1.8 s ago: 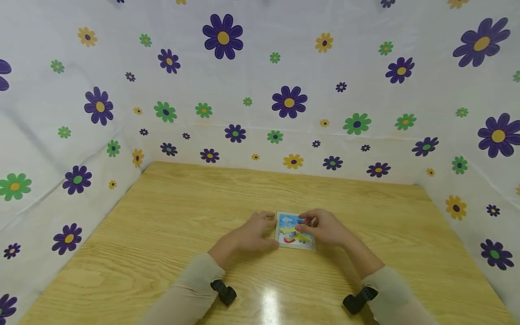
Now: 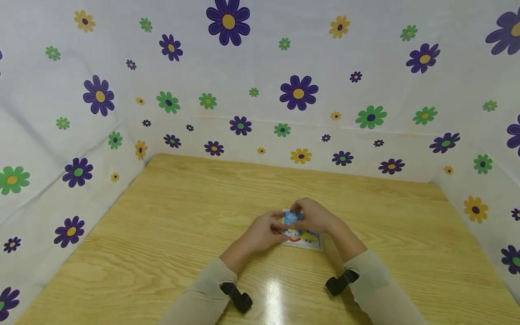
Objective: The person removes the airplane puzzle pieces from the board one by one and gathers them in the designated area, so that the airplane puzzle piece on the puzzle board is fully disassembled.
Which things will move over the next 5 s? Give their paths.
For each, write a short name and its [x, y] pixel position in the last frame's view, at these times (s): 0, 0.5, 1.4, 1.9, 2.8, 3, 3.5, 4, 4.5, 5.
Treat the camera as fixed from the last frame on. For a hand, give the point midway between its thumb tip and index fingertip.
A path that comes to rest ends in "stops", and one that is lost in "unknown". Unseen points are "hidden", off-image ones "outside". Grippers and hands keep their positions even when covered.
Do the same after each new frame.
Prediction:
blue puzzle piece with cloud: [292, 218] [292, 218] [329, 217] [330, 217] hidden hidden hidden [331, 219] stops
right hand: [291, 217] [294, 214] [329, 211] [329, 215] [318, 214] [309, 213] [294, 216] [293, 218] [294, 216] [303, 213]

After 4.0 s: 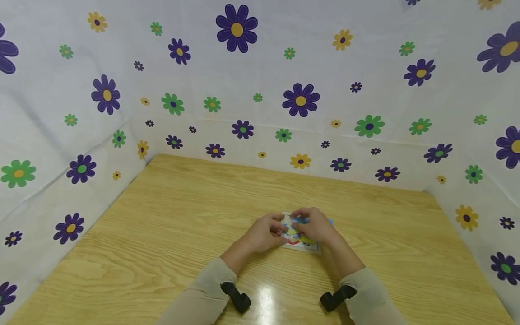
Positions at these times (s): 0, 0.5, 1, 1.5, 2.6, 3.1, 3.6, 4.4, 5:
blue sky puzzle piece: [301, 220] [301, 219] [302, 220] [317, 218] [344, 224] stops
right hand: [293, 221] [293, 219] [302, 216] [318, 214] [344, 218] [344, 219] [332, 214] [307, 224] [307, 225]

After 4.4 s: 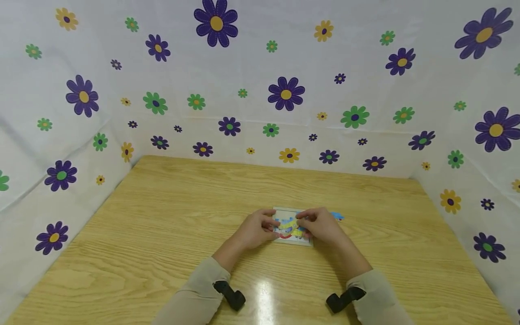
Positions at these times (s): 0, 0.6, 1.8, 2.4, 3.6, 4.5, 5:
puzzle piece with red airplane tail: [302, 218] [304, 218] [319, 217] [337, 213] [356, 216] hidden hidden
right hand: [297, 218] [297, 219] [322, 209] [339, 207] [354, 215] [343, 210] [319, 211]

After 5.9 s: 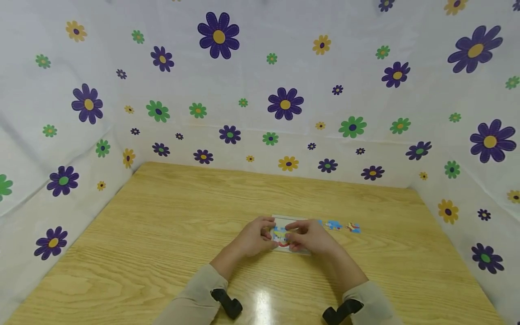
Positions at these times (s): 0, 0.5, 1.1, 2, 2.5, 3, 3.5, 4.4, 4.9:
blue and yellow airplane nose puzzle piece: [280, 233] [279, 233] [280, 232] [280, 230] [283, 227] [294, 229] [314, 228] [317, 234] [316, 235]
right hand: [287, 229] [283, 230] [284, 229] [286, 227] [289, 223] [300, 224] [317, 223] [318, 232] [315, 225]

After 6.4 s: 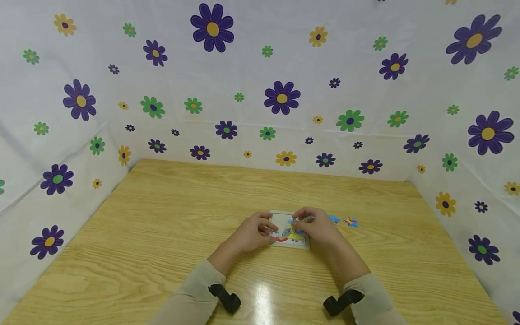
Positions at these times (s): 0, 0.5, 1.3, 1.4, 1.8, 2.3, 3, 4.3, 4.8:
yellow airplane body puzzle piece: [293, 225] [297, 226] [320, 222] [323, 222] [331, 225] [335, 229] stops
right hand: [293, 219] [299, 221] [320, 219] [323, 219] [331, 221] [334, 226] [328, 220] [302, 225] [304, 222]

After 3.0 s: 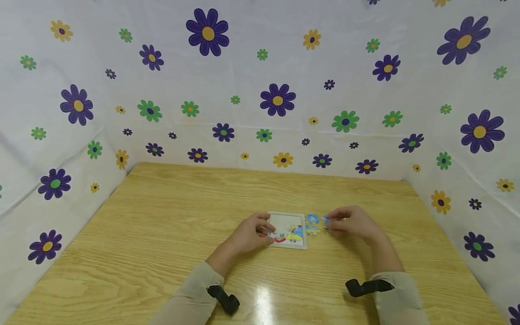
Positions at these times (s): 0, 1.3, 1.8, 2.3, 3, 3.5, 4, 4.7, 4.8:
blue puzzle piece with yellow patch: [297, 230] [297, 231] [300, 229] [319, 224] [342, 227] [350, 230] stops
right hand: [325, 220] [299, 225] [302, 223] [320, 219] [341, 222] [348, 227] [344, 224] [317, 220] [313, 220]

